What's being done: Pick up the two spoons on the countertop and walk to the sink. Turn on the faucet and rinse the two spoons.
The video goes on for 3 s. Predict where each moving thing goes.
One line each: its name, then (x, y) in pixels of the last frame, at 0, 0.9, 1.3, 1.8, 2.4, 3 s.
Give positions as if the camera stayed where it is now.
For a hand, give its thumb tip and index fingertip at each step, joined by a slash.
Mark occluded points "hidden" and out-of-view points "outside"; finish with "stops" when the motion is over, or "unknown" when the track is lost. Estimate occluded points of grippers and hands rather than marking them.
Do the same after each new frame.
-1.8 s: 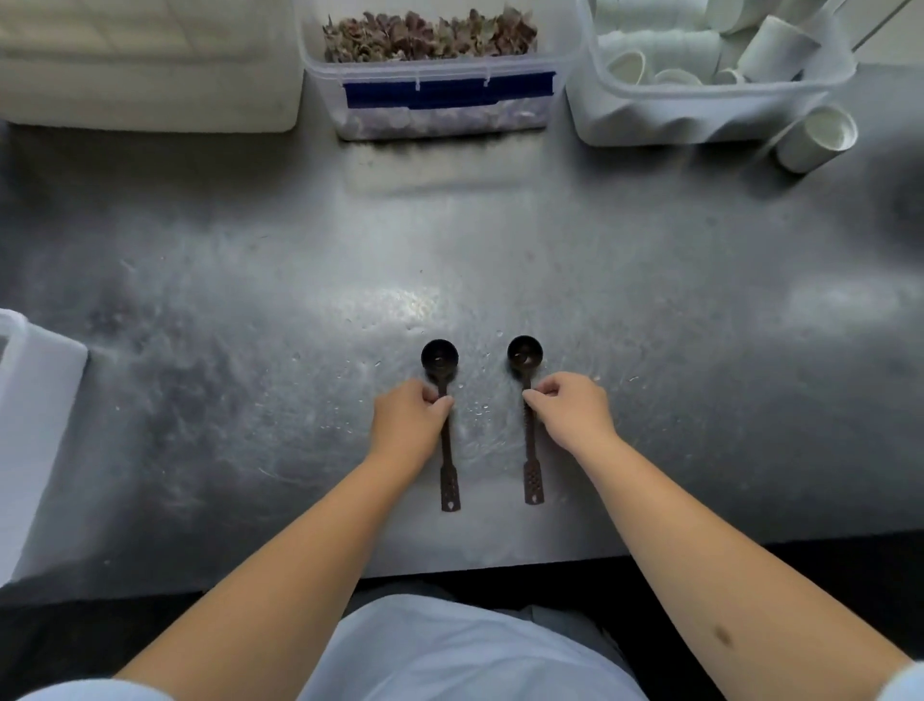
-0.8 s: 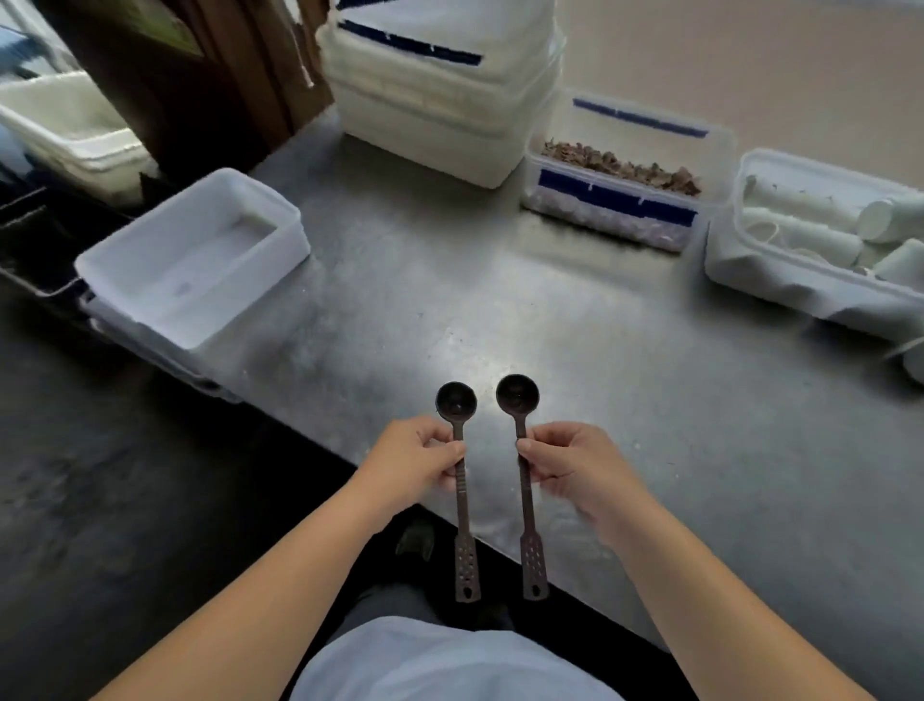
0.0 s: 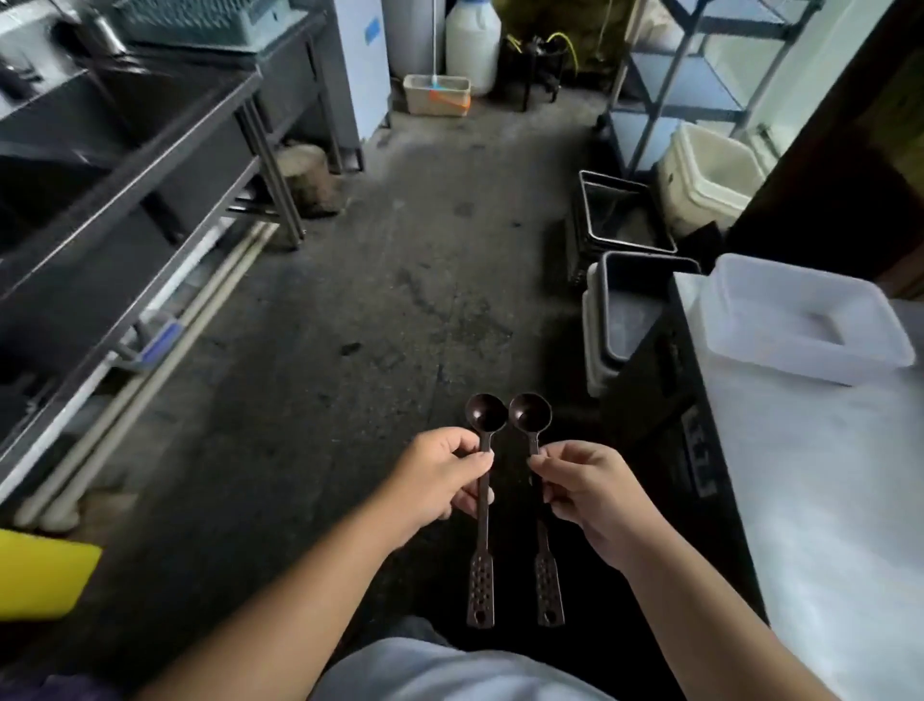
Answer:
dark brown long-handled measuring spoon: (482, 507) (116, 317) (62, 242) outside outside (36, 300)
dark brown long-handled measuring spoon: (540, 506) (150, 280) (75, 204) outside outside (58, 273)
left hand: (488, 459)/(489, 467) (112, 297)/(114, 300) (46, 230)/(49, 236) outside outside (41, 312)/(39, 309)
right hand: (528, 461)/(534, 476) (149, 284)/(145, 281) (72, 216)/(74, 218) outside outside (77, 283)/(70, 278)

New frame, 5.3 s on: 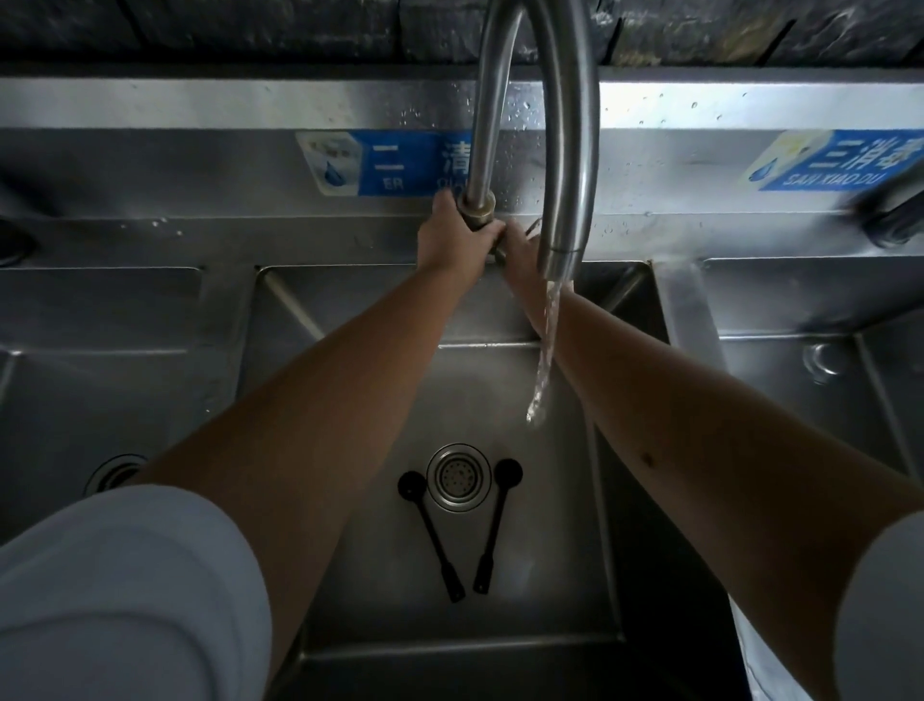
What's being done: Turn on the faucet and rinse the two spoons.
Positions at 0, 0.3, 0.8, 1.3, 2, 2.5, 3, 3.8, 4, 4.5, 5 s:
dark brown long-handled measuring spoon: (495, 526) (495, 526) (499, 527) (504, 546) (535, 599) (539, 578) (520, 466) (532, 544) (540, 582) (535, 552) (533, 416)
left hand: (487, 203)/(467, 212) (490, 357)/(476, 349) (498, 513)/(501, 510) (494, 528)/(509, 526) (521, 509)/(523, 516) (522, 501)/(542, 515) (503, 411)/(527, 404) (520, 477)/(536, 484) (523, 517)/(536, 517) (518, 496)/(543, 494) (521, 360)/(539, 358)
right hand: (506, 224)/(504, 252) (497, 363)/(484, 384) (488, 509)/(492, 511) (494, 517)/(491, 539) (515, 564)/(502, 571) (521, 524)/(502, 514) (509, 432)/(485, 422) (513, 506)/(500, 502) (526, 542)/(505, 546) (524, 510)/(500, 507) (511, 378)/(499, 378)

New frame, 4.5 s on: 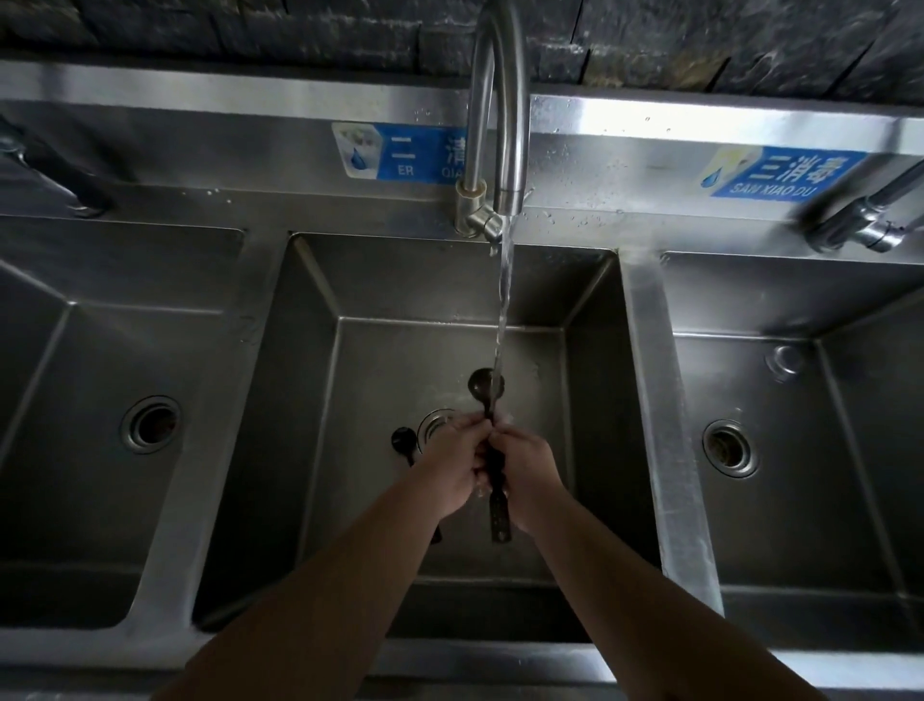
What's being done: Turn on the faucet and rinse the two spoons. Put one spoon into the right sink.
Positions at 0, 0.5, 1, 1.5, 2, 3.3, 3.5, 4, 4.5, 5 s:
dark brown long-handled measuring spoon: (494, 455) (494, 332) (500, 403) (500, 492) (515, 501) (806, 514) (764, 513) (713, 528) (718, 519) (718, 519)
left hand: (489, 426)/(508, 422) (495, 308)/(509, 304) (500, 369)/(513, 371) (494, 459)/(498, 459) (504, 474)/(526, 470) (793, 500)/(797, 492) (758, 503)/(760, 506) (712, 523)/(708, 519) (775, 441)/(744, 410) (558, 415)/(530, 397)
right hand: (491, 436)/(472, 431) (485, 320)/(474, 314) (492, 388)/(477, 385) (491, 473)/(473, 473) (500, 484)/(494, 470) (791, 515)/(800, 513) (761, 516)/(769, 515) (708, 526)/(710, 532) (763, 464)/(768, 452) (532, 441)/(542, 397)

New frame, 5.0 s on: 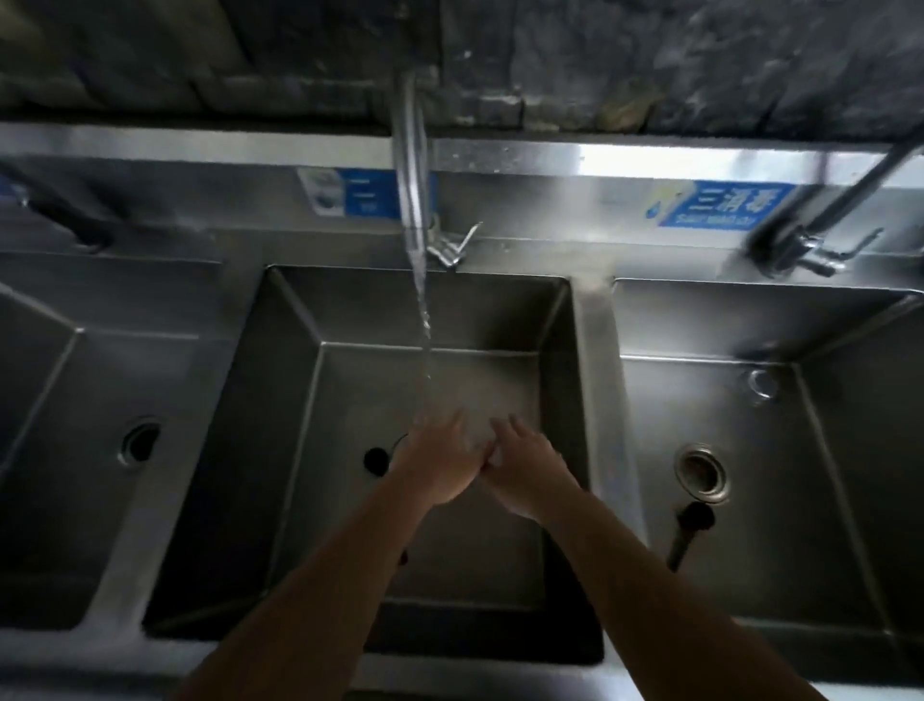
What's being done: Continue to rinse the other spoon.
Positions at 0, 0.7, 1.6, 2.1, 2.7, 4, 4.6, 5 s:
dark brown long-handled measuring spoon: (388, 504) (387, 505) (430, 522) (457, 524) (454, 515) (441, 381) (445, 509) (442, 440)
left hand: (494, 434)/(476, 417) (382, 489)/(373, 491) (424, 463)/(432, 447) (450, 462)/(454, 464) (446, 447)/(459, 452) (439, 358)/(452, 353) (440, 483)/(454, 484) (437, 421)/(448, 420)
right hand: (472, 459)/(490, 417) (384, 509)/(391, 506) (419, 508)/(411, 510) (442, 502)/(435, 517) (444, 491)/(433, 497) (430, 375)/(419, 372) (437, 496)/(422, 493) (437, 435)/(424, 430)

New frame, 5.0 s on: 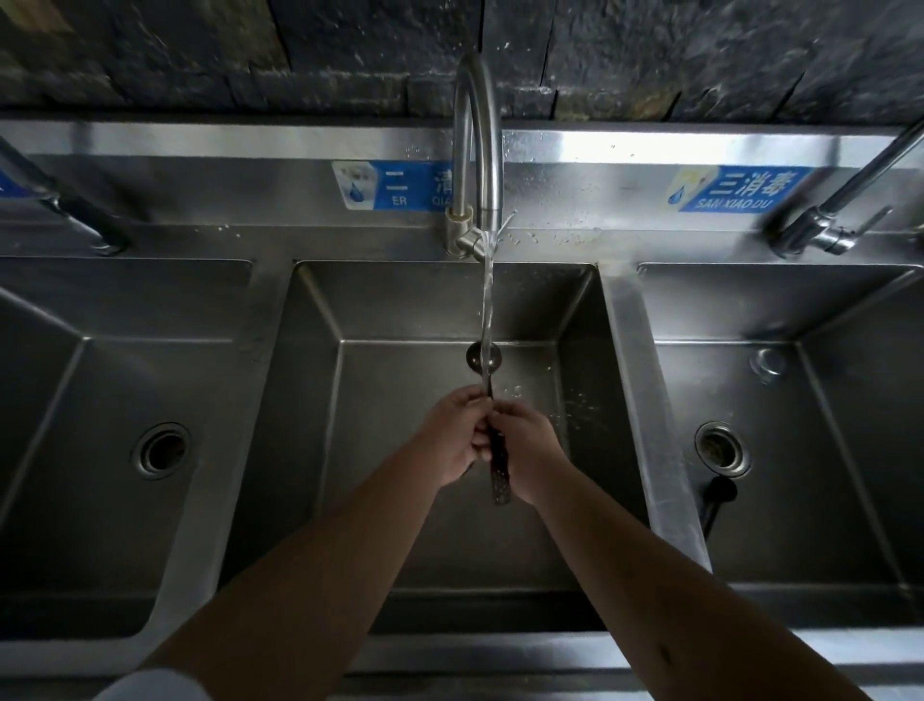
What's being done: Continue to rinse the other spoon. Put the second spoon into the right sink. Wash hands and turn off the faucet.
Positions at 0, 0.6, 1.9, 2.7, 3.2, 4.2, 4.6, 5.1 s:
dark brown long-handled measuring spoon: (492, 423) (480, 309) (552, 481) (762, 476) (697, 498) (697, 498) (692, 492) (692, 492)
left hand: (488, 405)/(500, 403) (479, 290)/(496, 281) (549, 487)/(553, 479) (750, 470)/(753, 469) (694, 485)/(687, 480) (707, 483)/(681, 471) (761, 450)/(733, 414) (516, 424)/(504, 389)
right hand: (489, 419)/(476, 414) (474, 312)/(466, 303) (549, 492)/(540, 492) (755, 484)/(758, 476) (700, 497)/(699, 498) (715, 497)/(716, 511) (727, 472)/(738, 448) (529, 447)/(531, 395)

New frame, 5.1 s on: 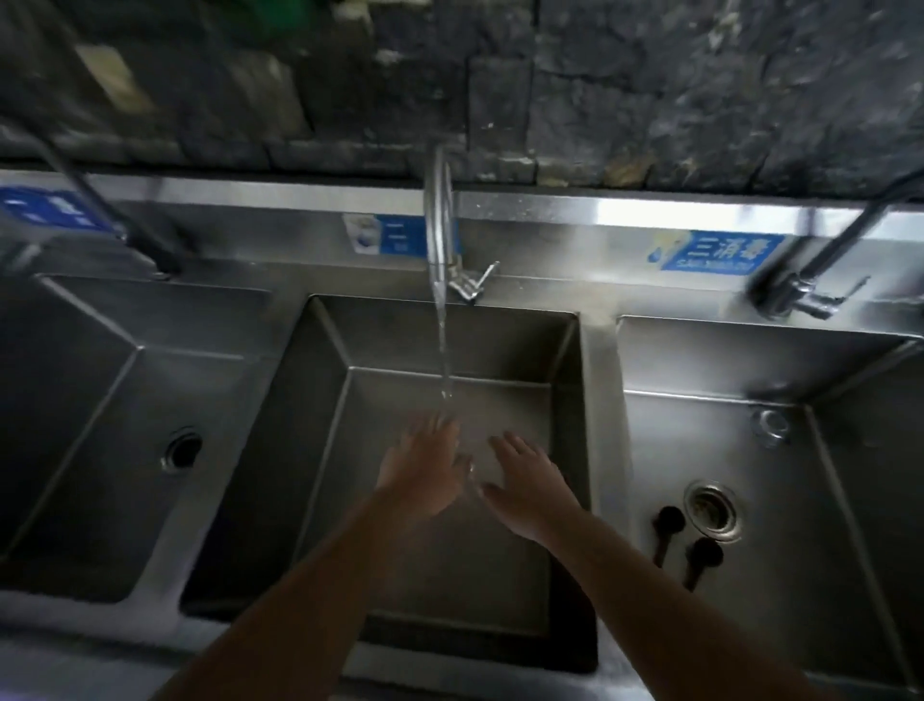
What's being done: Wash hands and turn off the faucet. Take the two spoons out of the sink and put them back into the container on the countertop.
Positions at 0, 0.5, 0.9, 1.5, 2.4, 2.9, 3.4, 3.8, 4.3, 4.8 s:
left hand: (465, 454)/(462, 421) (406, 431)/(409, 378) (429, 370)/(434, 320) (445, 316)/(459, 256) (440, 361)/(453, 307) (426, 469)/(440, 415) (524, 533)/(517, 468) (714, 556)/(704, 540) (693, 527)/(693, 528) (672, 536)/(658, 524)
right hand: (477, 477)/(490, 429) (409, 431)/(438, 388) (423, 370)/(454, 335) (449, 305)/(478, 277) (447, 369)/(456, 317) (437, 491)/(454, 429) (511, 535)/(535, 502) (728, 560)/(723, 564) (715, 555)/(711, 554) (693, 576)/(702, 591)

